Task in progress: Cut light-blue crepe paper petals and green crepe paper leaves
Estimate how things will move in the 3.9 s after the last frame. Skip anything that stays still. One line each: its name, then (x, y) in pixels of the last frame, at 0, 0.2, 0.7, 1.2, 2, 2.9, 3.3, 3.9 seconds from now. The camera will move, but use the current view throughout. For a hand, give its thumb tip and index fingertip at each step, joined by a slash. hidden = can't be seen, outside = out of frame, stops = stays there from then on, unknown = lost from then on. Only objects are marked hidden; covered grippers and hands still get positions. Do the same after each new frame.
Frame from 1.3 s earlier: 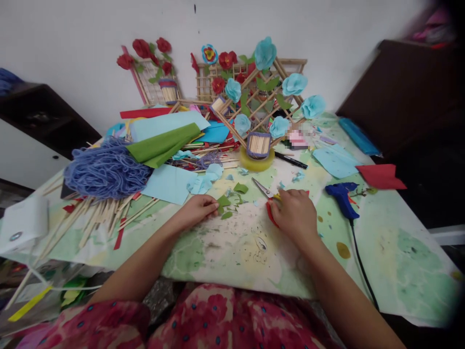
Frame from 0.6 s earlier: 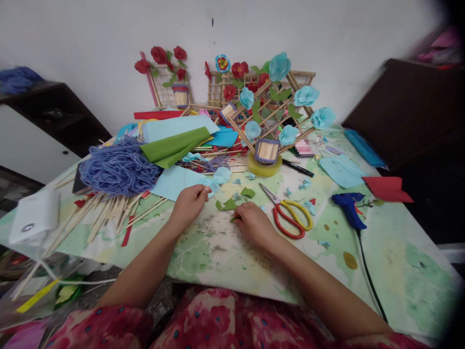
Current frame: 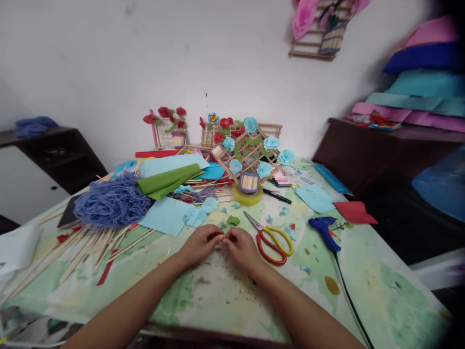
small green crepe paper leaf piece: (233, 220) (233, 220) (232, 221) (238, 219) (244, 225) (241, 228) (244, 228) (247, 226)
left hand: (223, 234)/(225, 236) (223, 239)/(223, 241) (217, 236)/(217, 227) (220, 227)/(219, 219) (245, 224)/(242, 227) (245, 234)/(245, 227) (243, 225)/(244, 227) (246, 232)/(244, 228)
right hand: (226, 238)/(226, 239) (223, 241)/(222, 243) (233, 228)/(232, 215) (238, 221)/(237, 214) (254, 217)/(255, 210) (248, 228)/(247, 228) (248, 229)/(253, 226) (248, 229)/(250, 220)

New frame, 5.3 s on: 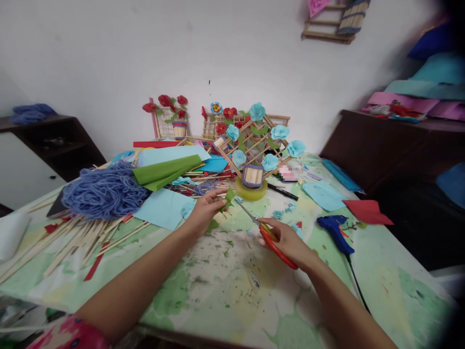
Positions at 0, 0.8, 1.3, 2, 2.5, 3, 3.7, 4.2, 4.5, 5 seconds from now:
scissors with red and yellow handles: (266, 232) (265, 237) (264, 237) (263, 234) (263, 234) (267, 233) (270, 233) (264, 238) (258, 241) (256, 243)
small green crepe paper leaf piece: (230, 198) (236, 205) (236, 206) (234, 212) (249, 228) (247, 230) (248, 233) (234, 218) (229, 208) (229, 211)
left hand: (229, 201)/(229, 190) (234, 209)/(236, 198) (234, 211)/(238, 200) (236, 210)/(234, 196) (248, 235)/(242, 224) (249, 238)/(245, 226) (253, 242)/(251, 229) (243, 221)/(240, 216) (237, 213)/(233, 210) (239, 216)/(234, 211)
right hand: (257, 239)/(256, 222) (256, 243)/(250, 229) (256, 244)/(252, 240) (253, 239)/(252, 235) (249, 241)/(256, 219) (255, 237)/(261, 217) (257, 237)/(263, 218) (253, 240)/(257, 224) (252, 245)/(253, 224) (252, 247)/(251, 227)

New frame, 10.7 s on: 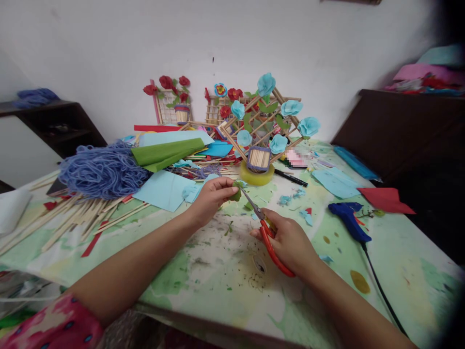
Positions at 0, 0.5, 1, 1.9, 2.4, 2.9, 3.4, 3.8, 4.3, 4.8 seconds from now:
left hand: (240, 189)/(237, 190) (238, 189)/(236, 188) (238, 188)/(236, 187) (238, 185)/(235, 184) (238, 186)/(235, 183) (239, 188)/(236, 186) (240, 190)/(237, 189) (240, 190)/(237, 189) (239, 188)/(236, 186) (235, 184)/(233, 178)

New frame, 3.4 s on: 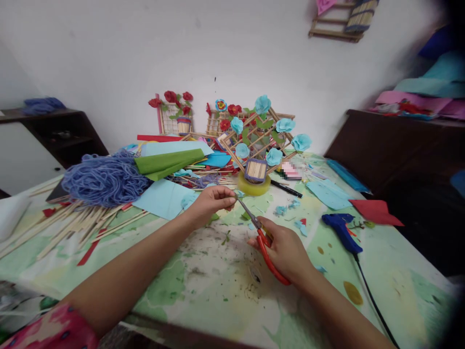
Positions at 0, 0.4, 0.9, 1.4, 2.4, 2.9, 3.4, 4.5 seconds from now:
small green crepe paper leaf piece: (235, 197) (235, 197) (234, 196) (233, 193) (228, 191) stops
left hand: (238, 200)/(235, 199) (238, 200)/(235, 199) (236, 198)/(234, 196) (233, 194)/(231, 189) (235, 201)/(233, 181) stops

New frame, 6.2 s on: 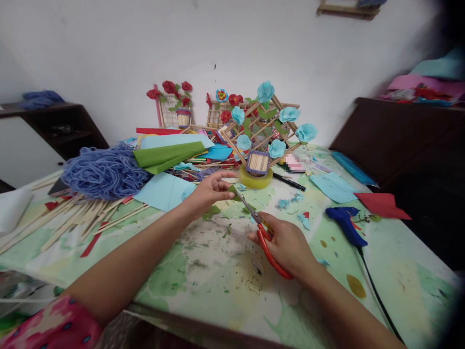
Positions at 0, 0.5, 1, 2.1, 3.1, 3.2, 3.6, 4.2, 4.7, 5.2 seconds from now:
scissors with red and yellow handles: (260, 228) (260, 227) (259, 226) (261, 227) (268, 221) (268, 221) (270, 222) (270, 219) (273, 216) (281, 215)
small green crepe paper leaf piece: (234, 192) (232, 190) (233, 192) (234, 194) (249, 212) (251, 214) (253, 219) (253, 218) (253, 217) (258, 221)
left hand: (236, 195)/(236, 176) (234, 192)/(234, 173) (237, 193)/(235, 175) (236, 192)/(235, 175) (247, 209)/(246, 192) (250, 216)/(250, 198) (252, 219)/(251, 202) (252, 216)/(250, 200) (252, 218)/(249, 200) (254, 224)/(253, 206)
right hand: (251, 232)/(255, 225) (253, 231)/(254, 225) (252, 232)/(254, 224) (256, 232)/(256, 226) (254, 227)/(255, 215) (253, 230)/(254, 214) (259, 234)/(255, 213) (261, 232)/(257, 212) (259, 226)/(261, 210) (267, 222)/(268, 206)

